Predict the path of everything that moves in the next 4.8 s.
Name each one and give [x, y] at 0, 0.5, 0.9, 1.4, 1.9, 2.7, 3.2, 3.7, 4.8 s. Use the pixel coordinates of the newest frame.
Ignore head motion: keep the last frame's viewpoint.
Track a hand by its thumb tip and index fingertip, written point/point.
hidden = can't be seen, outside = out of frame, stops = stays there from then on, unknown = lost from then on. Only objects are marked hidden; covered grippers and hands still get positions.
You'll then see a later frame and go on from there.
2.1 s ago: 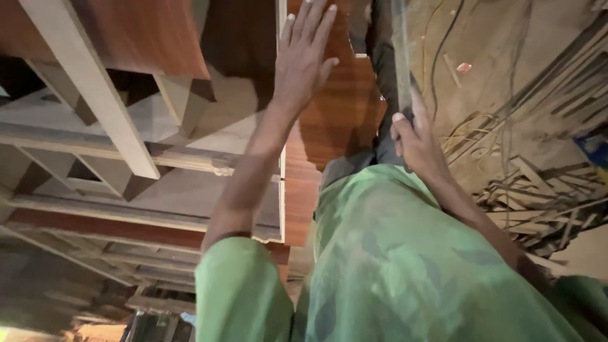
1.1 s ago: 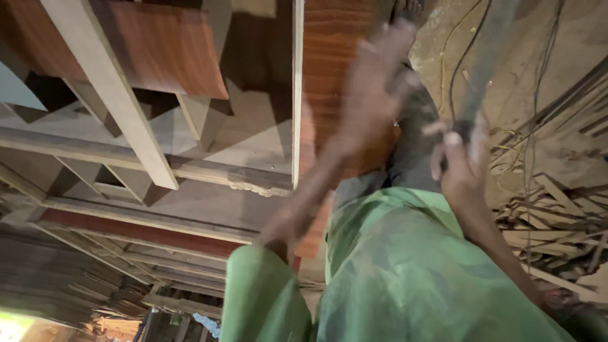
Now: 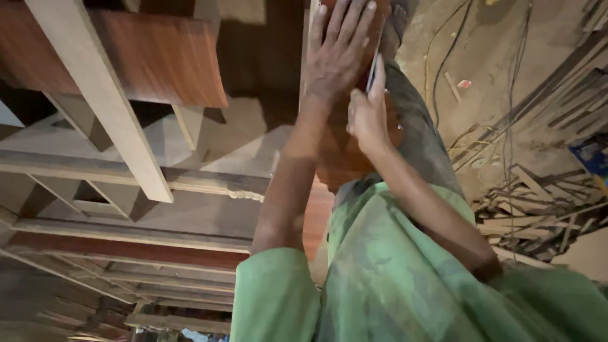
long flat metal file: [373, 68] [374, 48] [374, 64] [376, 79] [387, 97] [373, 83] [374, 96] [382, 115] [392, 81]
left hand: [362, 29]/outside [365, 26]/outside [362, 32]/outside [366, 43]/[370, 8] [361, 39]/[362, 16] [360, 36]/[361, 11] [361, 40]/[366, 15] [360, 41]/[363, 21] [359, 40]/[362, 13]
right hand: [356, 91]/[382, 50] [358, 81]/[383, 42] [359, 87]/[380, 43] [369, 119]/[381, 83] [385, 135]/[393, 104] [364, 107]/[372, 70] [368, 122]/[376, 87] [384, 141]/[390, 105] [381, 114]/[393, 72]

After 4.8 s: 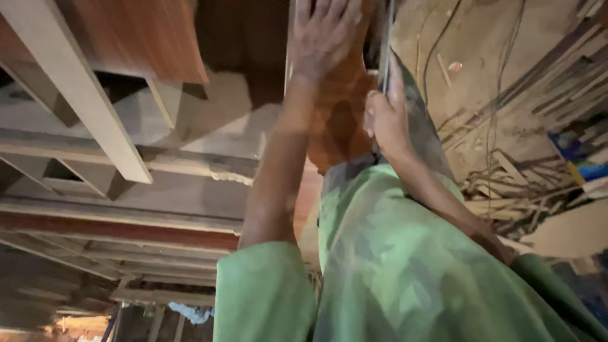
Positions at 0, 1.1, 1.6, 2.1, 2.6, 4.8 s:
long flat metal file: [385, 66] [373, 76] [396, 55] outside [496, 59] outside
left hand: [351, 19]/outside [355, 11]/outside [353, 2]/outside [356, 7]/outside outside unknown
right hand: [372, 102]/[386, 57] [361, 106]/[378, 64] [377, 86]/[396, 48] outside [464, 104]/[491, 64] outside

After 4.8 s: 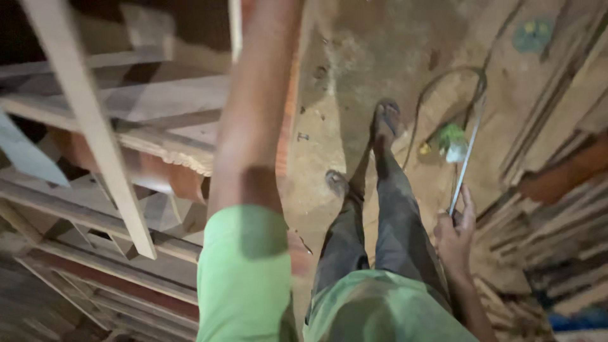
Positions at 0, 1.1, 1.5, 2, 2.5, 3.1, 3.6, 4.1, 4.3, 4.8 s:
long flat metal file: [462, 179] [378, 285] [364, 279] [362, 266] [328, 294] [284, 288] [271, 256] [265, 260] [278, 259] [279, 281]
left hand: [380, 37]/outside [298, 255]/[287, 232] [314, 289]/[311, 259] [298, 267]/[286, 239] [310, 288]/[304, 266] [274, 254]/[259, 242] [269, 250]/[256, 240] [270, 250]/[257, 238] [270, 249]/[259, 237] [273, 253]/[264, 242]
right hand: [443, 219]/[465, 193] [371, 320]/[383, 297] [358, 315]/[372, 292] [358, 305]/[371, 280] [328, 329]/[333, 300] [287, 308]/[289, 283] [267, 269]/[271, 250] [262, 273]/[266, 254] [273, 264]/[278, 245] [277, 290]/[280, 266]

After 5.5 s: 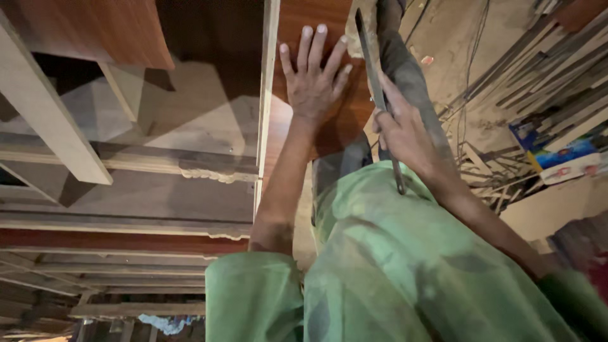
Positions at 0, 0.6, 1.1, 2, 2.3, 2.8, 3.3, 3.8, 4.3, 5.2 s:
long flat metal file: [379, 100] [374, 100] [394, 80] [395, 101] [384, 98] [387, 102] [386, 105] [393, 85] [398, 73] [380, 91]
left hand: [350, 61]/[345, 35] [349, 61]/[344, 36] [354, 68]/[348, 41] [362, 59]/[357, 33] [363, 58]/[356, 33] [364, 54]/[359, 28] [371, 53]/[368, 23] [361, 57]/[356, 31] [364, 51]/[359, 24] [356, 71]/[350, 46]
right hand: [383, 113]/[383, 67] [374, 111]/[378, 66] [388, 95]/[399, 46] [395, 119]/[403, 86] [385, 109]/[390, 81] [396, 110]/[395, 84] [389, 114]/[384, 92] [394, 88]/[390, 64] [392, 90]/[399, 63] [377, 109]/[382, 83]

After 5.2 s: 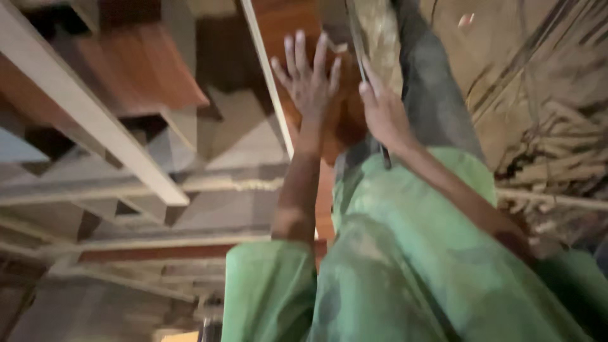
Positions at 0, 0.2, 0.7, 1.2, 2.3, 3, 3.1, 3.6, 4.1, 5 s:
long flat metal file: [365, 76] [355, 72] [355, 62] [356, 77] [362, 76] [365, 77] [365, 96] [386, 86] [366, 101] [378, 106]
left hand: [337, 64]/[322, 44] [338, 55]/[324, 34] [337, 46]/[322, 24] [340, 61]/[325, 40] [334, 57]/[317, 37] [333, 63]/[318, 44] [335, 63]/[319, 43] [335, 48]/[317, 27] [334, 53]/[319, 35] [336, 70]/[321, 52]
right hand: [365, 94]/[367, 67] [352, 81]/[355, 52] [355, 75]/[357, 46] [356, 80]/[357, 52] [364, 88]/[360, 64] [367, 102]/[366, 77] [371, 104]/[367, 81] [384, 84]/[382, 58] [369, 109]/[370, 83] [380, 112]/[382, 90]

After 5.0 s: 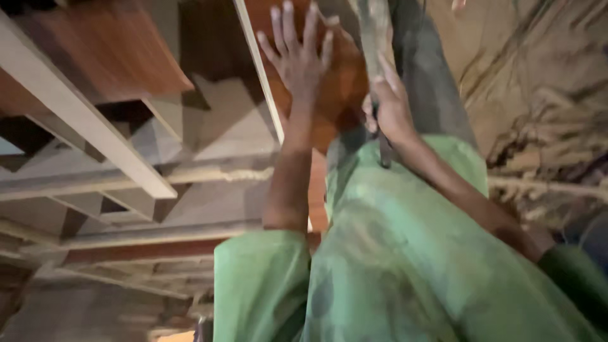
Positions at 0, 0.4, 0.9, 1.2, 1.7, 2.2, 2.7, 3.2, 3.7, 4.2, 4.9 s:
long flat metal file: [373, 81] [383, 59] [369, 70] [367, 70] [376, 16] [389, 76] [389, 80] [383, 77] [382, 68] [385, 66] [366, 71]
left hand: [328, 43]/[311, 21] [325, 17]/outside [325, 36]/[307, 14] [328, 24]/[309, 1] [326, 5]/outside [329, 31]/[309, 7] [332, 32]/[315, 10] [331, 35]/[315, 11] [330, 30]/[314, 5] [329, 15]/outside [329, 20]/outside
right hand: [376, 87]/[377, 65] [380, 53]/[377, 30] [374, 78]/[372, 57] [367, 75]/[364, 54] [387, 61]/[385, 47] [382, 74]/[382, 55] [390, 98]/[389, 77] [391, 97]/[390, 75] [376, 67]/[381, 45] [379, 60]/[381, 41] [366, 81]/[366, 60]

